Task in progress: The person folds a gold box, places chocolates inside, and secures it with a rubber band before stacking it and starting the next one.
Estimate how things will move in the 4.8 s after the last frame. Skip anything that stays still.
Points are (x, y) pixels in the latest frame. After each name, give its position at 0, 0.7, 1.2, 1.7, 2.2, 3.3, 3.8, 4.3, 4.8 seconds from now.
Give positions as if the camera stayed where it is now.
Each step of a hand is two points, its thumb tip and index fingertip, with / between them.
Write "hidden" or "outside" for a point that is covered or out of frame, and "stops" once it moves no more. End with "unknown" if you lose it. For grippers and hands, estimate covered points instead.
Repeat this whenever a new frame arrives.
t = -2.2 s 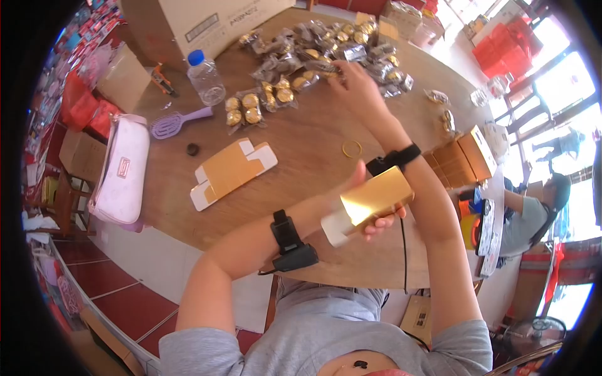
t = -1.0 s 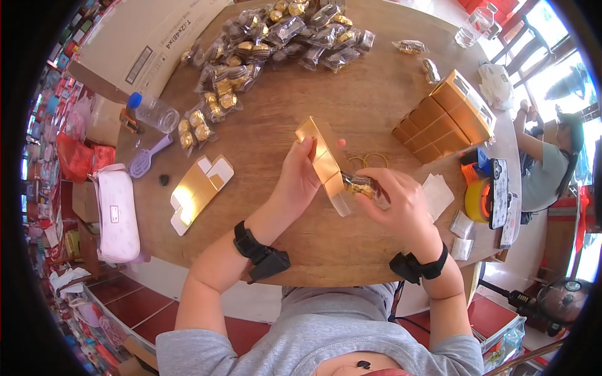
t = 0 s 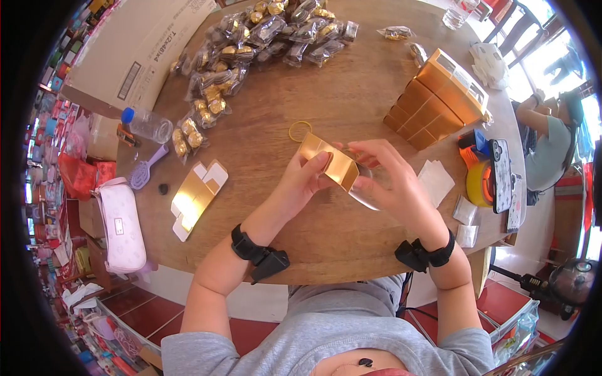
gold gift box: (329, 162) (337, 159) (344, 167) (348, 179) (344, 168) (343, 165) (349, 172) (345, 170) (344, 168)
left hand: (322, 152)/(335, 144) (307, 141)/(332, 138) (315, 147)/(340, 151) (324, 158)/(344, 159) (315, 151)/(340, 151) (325, 167)/(330, 138) (335, 178)/(338, 151) (323, 165)/(337, 144) (324, 164)/(333, 144)
right hand: (354, 185)/(355, 147) (362, 180)/(374, 170) (374, 184)/(360, 143) (356, 185)/(354, 170) (372, 187)/(342, 165) (384, 166)/(372, 156) (397, 161)/(362, 135) (394, 155)/(353, 151) (390, 163)/(361, 154)

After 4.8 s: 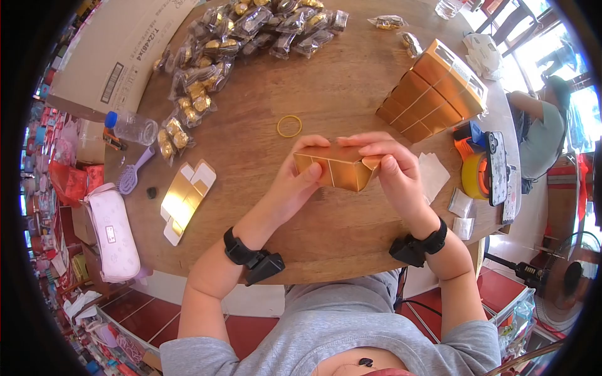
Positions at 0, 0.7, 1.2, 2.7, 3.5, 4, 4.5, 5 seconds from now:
gold gift box: (337, 166) (333, 164) (333, 164) (336, 169) (339, 170) (345, 167) (350, 190) (458, 59)
left hand: (316, 162)/(324, 140) (314, 162)/(320, 139) (319, 164)/(321, 141) (322, 176)/(321, 146) (331, 177)/(330, 148) (316, 167)/(343, 146) (319, 214)/(327, 169) (204, 227)/(175, 192)
right hand: (386, 160)/(355, 151) (379, 158)/(362, 159) (378, 155)/(373, 153) (391, 165)/(383, 167) (379, 161)/(356, 131) (369, 194)/(367, 168) (392, 226)/(398, 197) (485, 91)/(495, 58)

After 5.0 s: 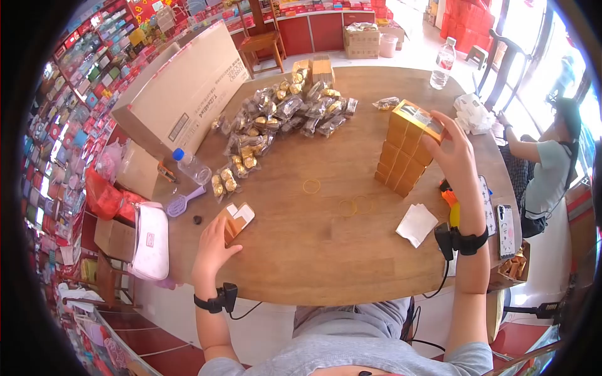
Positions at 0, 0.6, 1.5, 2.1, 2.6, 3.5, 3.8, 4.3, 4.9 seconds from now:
gold gift box: (232, 224) (225, 222) (226, 216) (225, 222) (225, 224) (192, 214) (191, 214) (193, 211) (321, 207)
left hand: (238, 248)/(222, 217) (233, 237)/(219, 209) (232, 229)/(221, 200) (230, 237)/(224, 217) (231, 236)/(224, 220) (216, 224)/(210, 215) (205, 226)/(205, 216) (197, 218)/(202, 209) (304, 197)/(309, 188)
right hand: (425, 140)/(435, 114) (449, 237)/(469, 186) (346, 217)/(337, 214) (340, 226)/(332, 222) (339, 229)/(330, 225) (338, 232)/(329, 230) (337, 235)/(328, 230) (337, 237)/(328, 229) (335, 234)/(338, 204)

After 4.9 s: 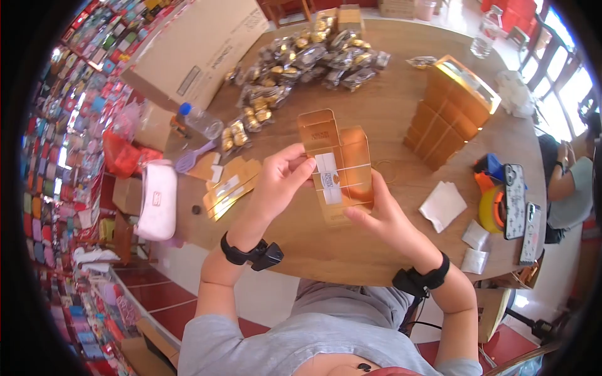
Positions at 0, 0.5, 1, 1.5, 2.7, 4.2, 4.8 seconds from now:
gold gift box: (337, 171) (369, 181) (383, 171) (379, 173) (376, 168) (267, 152) (284, 144)
wrapped pack of gold chocolates: hidden hidden hidden hidden hidden (266, 81) (293, 69)
left hand: (314, 160)/(321, 149) (361, 183)/(347, 141) (364, 215)/(374, 178) (357, 199)/(374, 181) (346, 186)/(362, 166) (255, 130)/(282, 122) (304, 157)/(282, 126)
right hand: (347, 210)/(356, 171) (371, 180)/(349, 174) (389, 166)/(363, 164) (387, 163)/(360, 161) (386, 170)/(367, 152) (272, 94)/(266, 78) (301, 71)/(302, 67)

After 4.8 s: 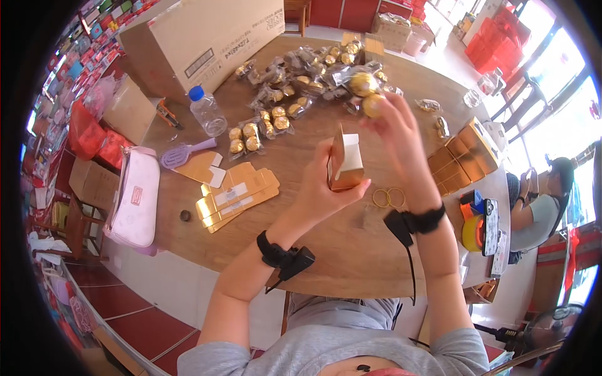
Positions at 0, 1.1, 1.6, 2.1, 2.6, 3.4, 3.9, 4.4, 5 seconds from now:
gold gift box: (345, 164) (372, 187) (376, 206) (357, 195) (358, 201) (358, 200) stops
wrapped pack of gold chocolates: (368, 94) (389, 195) hidden hidden hidden hidden hidden hidden hidden
left hand: (365, 181)/(347, 145) (381, 204)/(377, 164) (393, 208)/(394, 203) (346, 173)/(383, 178) (353, 181)/(382, 191) (351, 183)/(376, 190) (365, 182)/(376, 199) (361, 183)/(376, 197) (353, 171)/(374, 188)
right hand: (382, 100)/(373, 94) (389, 182)/(388, 177) (390, 187)/(390, 189) (407, 151)/(387, 137) (376, 163)/(359, 172) (376, 176)/(378, 154) (375, 171)/(361, 164) (375, 172)/(361, 167) (374, 182)/(369, 153)

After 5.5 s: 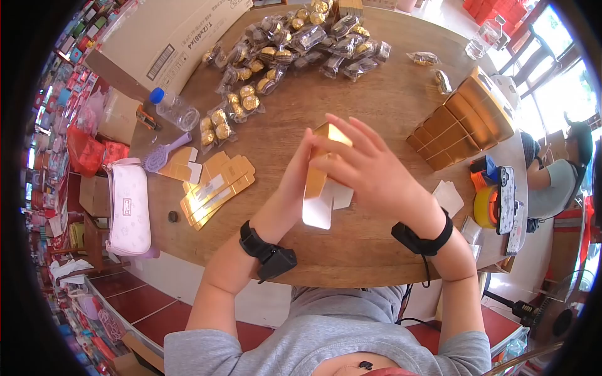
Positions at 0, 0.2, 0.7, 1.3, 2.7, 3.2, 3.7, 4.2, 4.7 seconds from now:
gold gift box: (325, 174) (350, 144) (350, 161) (346, 164) (338, 163) (338, 161) (343, 161) (338, 157) (337, 159)
left hand: (304, 128)/(347, 136) (307, 130)/(357, 138) (357, 205)/(365, 170) (362, 197)/(366, 172) (341, 170)/(333, 137) (335, 159)/(328, 131) (335, 159)/(332, 138) (339, 160)/(326, 134) (343, 162)/(330, 135)
right hand: (341, 180)/(314, 159) (346, 179)/(346, 128) (370, 129)/(345, 119) (368, 153)/(348, 146) (351, 148)/(341, 147) (356, 152)/(348, 155) (355, 147)/(343, 137) (361, 134)/(343, 132) (355, 138)/(347, 136)

